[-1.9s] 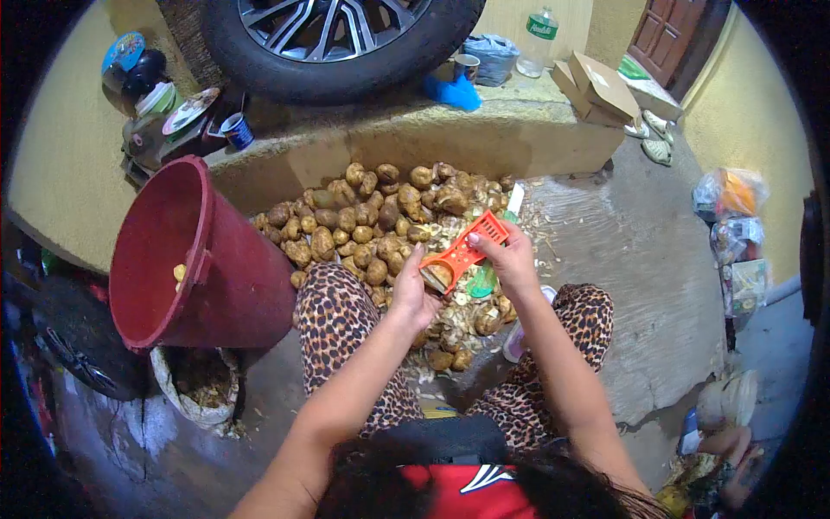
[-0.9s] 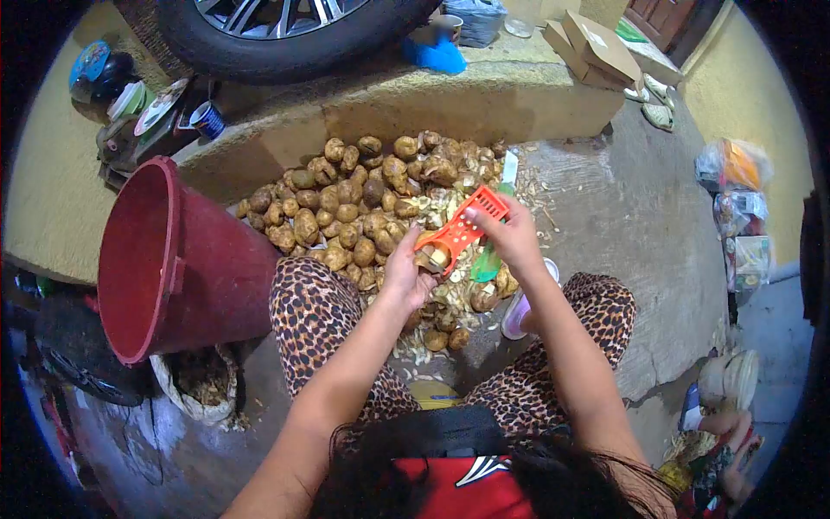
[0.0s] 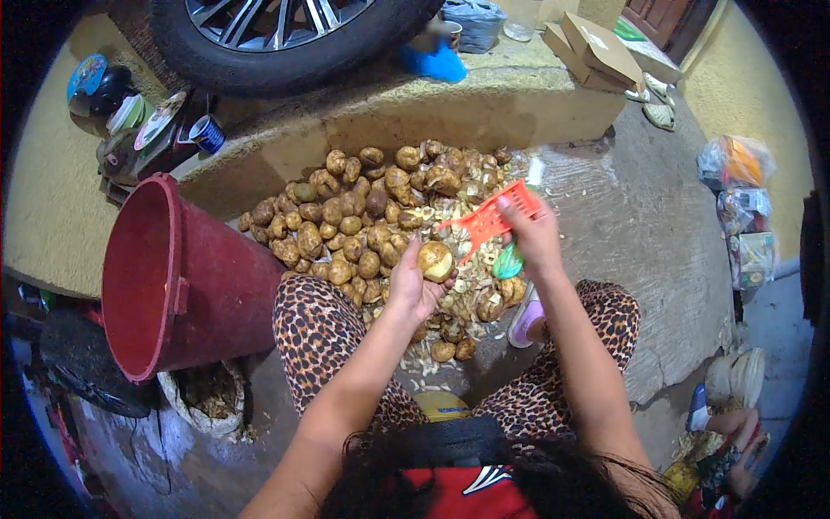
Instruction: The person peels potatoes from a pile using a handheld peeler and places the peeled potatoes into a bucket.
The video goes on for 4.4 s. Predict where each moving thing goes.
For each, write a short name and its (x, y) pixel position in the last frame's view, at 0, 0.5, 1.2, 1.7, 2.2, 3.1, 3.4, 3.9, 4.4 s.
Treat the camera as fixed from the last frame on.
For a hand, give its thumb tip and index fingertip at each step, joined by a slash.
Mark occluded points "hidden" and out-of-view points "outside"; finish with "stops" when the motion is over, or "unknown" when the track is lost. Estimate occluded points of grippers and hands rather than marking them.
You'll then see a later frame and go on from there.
orange vegetable peeler: (492, 218) (512, 201) (504, 209) (466, 237) (521, 193) (468, 227) (456, 235) (453, 232) (463, 226)
green-handled knife: (523, 217) (543, 205) (535, 205) (503, 219) (553, 193) (504, 213) (493, 219) (493, 220) (500, 220)
small potato: (436, 261) (430, 259) (432, 259) (437, 268) (427, 267) (420, 257) stops
left hand: (415, 237)/(441, 236) (413, 234)/(439, 239) (410, 221)/(436, 231) (424, 235)/(442, 236) (417, 238)/(427, 243) (381, 221)/(425, 223) (385, 222)/(421, 219) (401, 230)/(419, 227) (401, 227)/(419, 225)
right hand: (502, 200)/(502, 205) (522, 185)/(523, 188) (515, 188)/(515, 194) (474, 215)/(477, 216) (533, 174)/(531, 179) (475, 209)/(481, 212) (465, 213)/(470, 217) (462, 213)/(467, 217) (476, 205)/(477, 209)

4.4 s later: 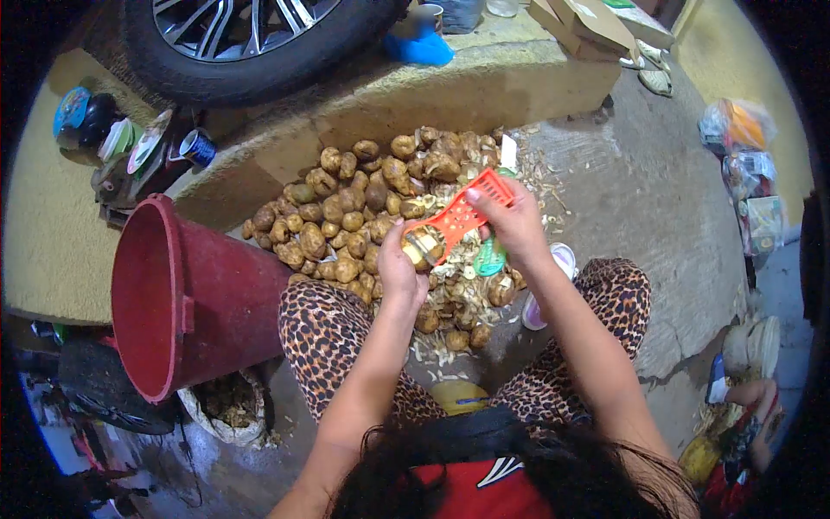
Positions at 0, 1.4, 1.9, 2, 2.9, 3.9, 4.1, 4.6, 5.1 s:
orange vegetable peeler: (460, 215) (515, 177) (484, 208) (481, 211) (474, 221) (495, 201) (492, 208) (510, 183) (489, 203)
green-handled knife: (499, 205) (548, 178) (521, 193) (516, 194) (510, 200) (526, 197) (523, 198) (545, 180) (526, 194)
small potato: (421, 247) (437, 246) (446, 247) (445, 253) (446, 252) (446, 250) (443, 253) (446, 259) (443, 247)
left hand: (398, 221)/(416, 218) (460, 273)/(452, 234) (465, 277)/(461, 236) (463, 283)/(461, 239) (457, 271)/(448, 237) (468, 276)/(452, 233) (465, 275)/(453, 237) (461, 288)/(453, 247) (456, 267)/(445, 228)
right hand: (472, 191)/(474, 195) (527, 156)/(527, 160) (493, 179)/(494, 181) (486, 187)/(489, 187) (478, 196)/(482, 199) (503, 179)/(504, 186) (497, 184)/(499, 192) (520, 162)/(520, 167) (496, 176)/(500, 184)

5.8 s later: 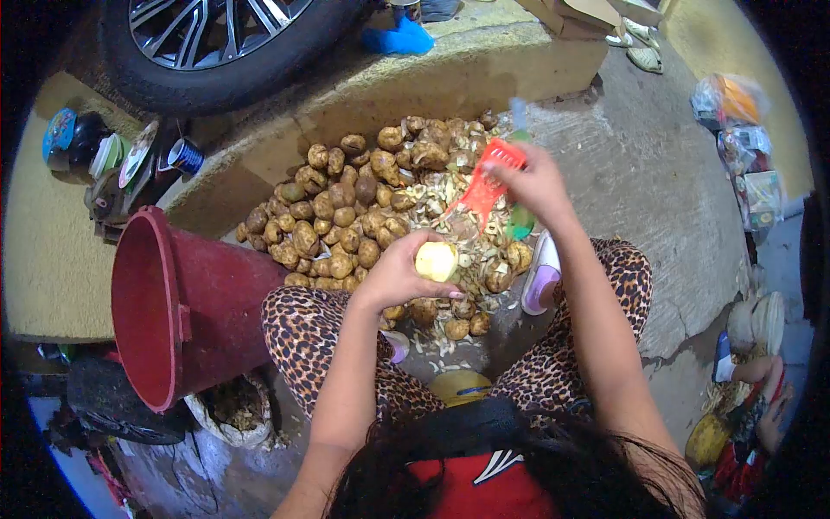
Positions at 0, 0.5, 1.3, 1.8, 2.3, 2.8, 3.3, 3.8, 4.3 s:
orange vegetable peeler: (485, 188) (488, 185) (465, 194) (470, 186) (489, 167) (467, 189) (484, 166) (463, 185) (443, 204)
green-handled knife: (520, 169) (521, 173) (502, 177) (506, 177) (527, 163) (505, 177) (521, 163) (498, 178) (486, 190)
small potato: (436, 261) (425, 250) (424, 239) (421, 237) (418, 239) stops
left hand: (456, 293)/(445, 242) (445, 273)/(432, 231) (439, 255)/(427, 219) (435, 248)/(419, 216) (444, 256)/(430, 225) (391, 211)/(418, 212) (395, 216)/(412, 218) stops
right hand: (484, 164)/(490, 168) (492, 156)/(496, 165) (469, 169)/(475, 173) (476, 161)/(480, 168) (498, 141)/(501, 148) (474, 163)/(477, 171) (487, 148)/(491, 153) (470, 162)/(473, 167) (452, 179)/(459, 186)

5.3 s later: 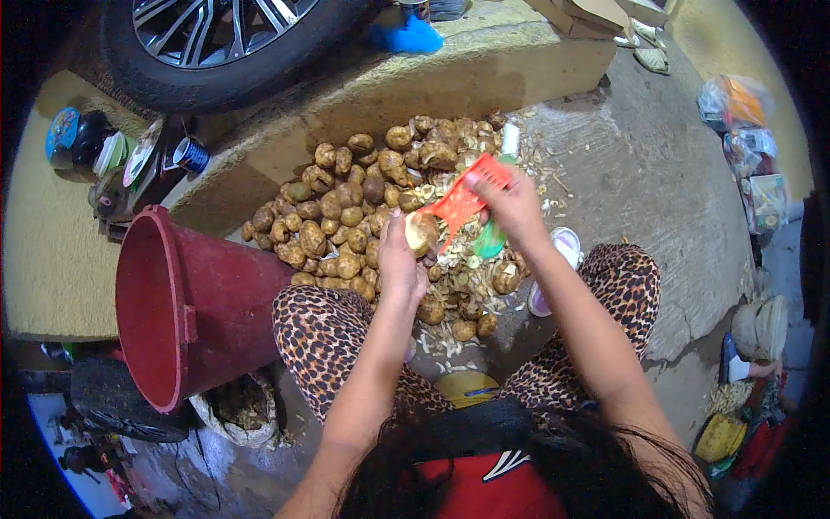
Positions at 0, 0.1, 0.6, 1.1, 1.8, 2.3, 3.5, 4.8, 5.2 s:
orange vegetable peeler: (462, 200) (497, 168) (490, 171) (472, 193) (473, 204) (482, 198) (487, 191) (496, 187) (498, 182)
green-handled knife: (502, 191) (533, 172) (528, 175) (510, 184) (508, 188) (516, 185) (524, 178) (536, 175) (537, 175)
small potato: (420, 234) (416, 234) (420, 235) (425, 234) (446, 245) (446, 242) (444, 246) (450, 242) (441, 229)
left hand: (394, 213)/(411, 210) (391, 214)/(407, 210) (390, 212)/(414, 214) (399, 206)/(437, 210) (472, 273)/(461, 226) (460, 274)/(454, 227) (458, 286)/(459, 227) (460, 251)/(457, 226) (423, 215)/(445, 210)
right hand: (471, 177)/(475, 184) (509, 147)/(510, 154) (499, 154)/(500, 161) (482, 169)/(483, 175) (475, 178)/(479, 182) (484, 175)/(488, 178) (492, 167)/(497, 171) (504, 160)/(507, 167) (508, 156)/(509, 162)

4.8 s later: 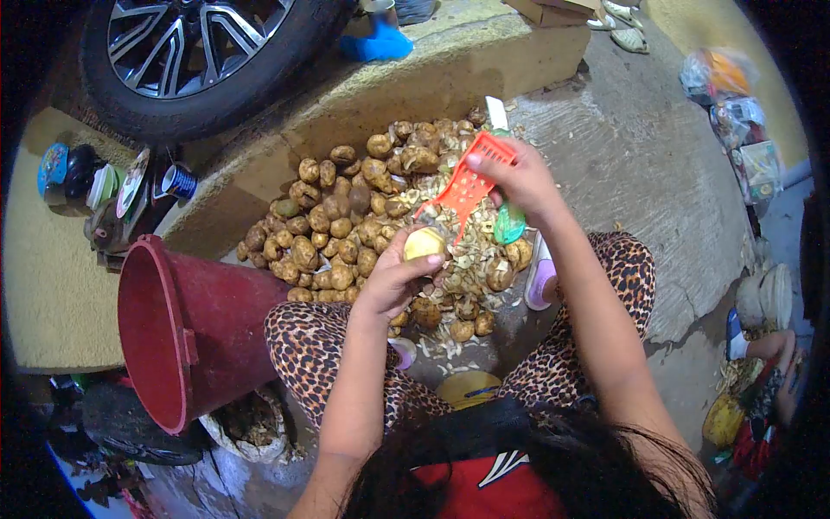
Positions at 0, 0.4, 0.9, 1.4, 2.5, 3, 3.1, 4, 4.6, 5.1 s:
orange vegetable peeler: (466, 187) (468, 181) (471, 166) (464, 180) (443, 208) (453, 199) (473, 173) (502, 153) (505, 174) (501, 184)
green-handled knife: (506, 170) (509, 170) (512, 153) (503, 166) (482, 188) (489, 182) (512, 164) (543, 141) (535, 141) (528, 148)
small potato: (425, 248) (417, 235) (403, 240) (407, 243) (412, 244) (420, 248) (422, 251) (150, 344) hidden hidden
large potato: (398, 206) (398, 206) (398, 206) (398, 206) (398, 206) (398, 206) (398, 206) (398, 206) (389, 201) (391, 178)
left hand: (435, 256)/(433, 230) (396, 223)/(420, 215) (385, 215)/(413, 225) (391, 214)/(423, 233) (393, 217)/(413, 219) (405, 221)/(429, 224) (409, 224)/(433, 230) (139, 325)/(122, 326) (383, 206)/(386, 194) (379, 172)/(394, 173)
right hand: (470, 158)/(475, 165) (475, 153)/(478, 159) (475, 147)/(481, 150) (475, 152)/(477, 161) (448, 180)/(453, 185) (459, 170)/(464, 175) (475, 153)/(479, 159) (513, 129)/(515, 129) (507, 159)/(525, 159) (504, 168)/(521, 170)

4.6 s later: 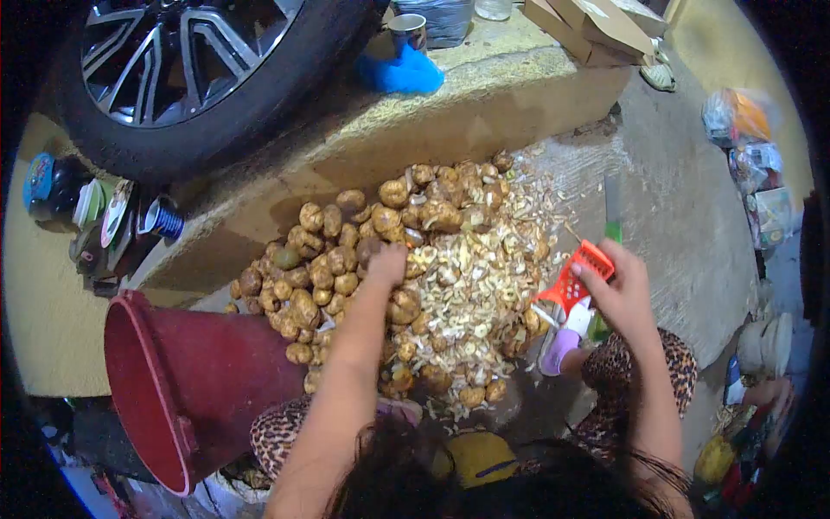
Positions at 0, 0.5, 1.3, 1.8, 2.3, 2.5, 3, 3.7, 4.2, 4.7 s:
orange vegetable peeler: (571, 284) (562, 294) (610, 289) (651, 278) (665, 294) (665, 288) (620, 291) (469, 335) (450, 289) (438, 308)
green-handled knife: (611, 247) (599, 251) (654, 276) (686, 270) (697, 276) (696, 270) (666, 266) (521, 311) (509, 250) (489, 271)
large potato: (405, 263) (414, 247) (525, 393) (525, 393) (583, 341) (575, 346) (594, 416) outside (351, 469) (344, 455)
left hand: (397, 267)/(400, 252) (401, 241)/(416, 238) (379, 349)/(370, 343) (495, 377)/(497, 367) (533, 376)/(537, 365) (525, 379)/(529, 368) (508, 360)/(489, 328) (440, 415)/(418, 333) (416, 397)/(394, 309) (415, 386)/(389, 304)
right hand: (578, 269)/(593, 265) (570, 277)/(586, 276) (626, 259)/(623, 257) (666, 257)/(666, 260) (676, 274)/(680, 276) (675, 271)/(678, 275) (640, 266)/(638, 267) (471, 310)/(471, 294) (455, 261)/(464, 247) (438, 276)/(449, 270)

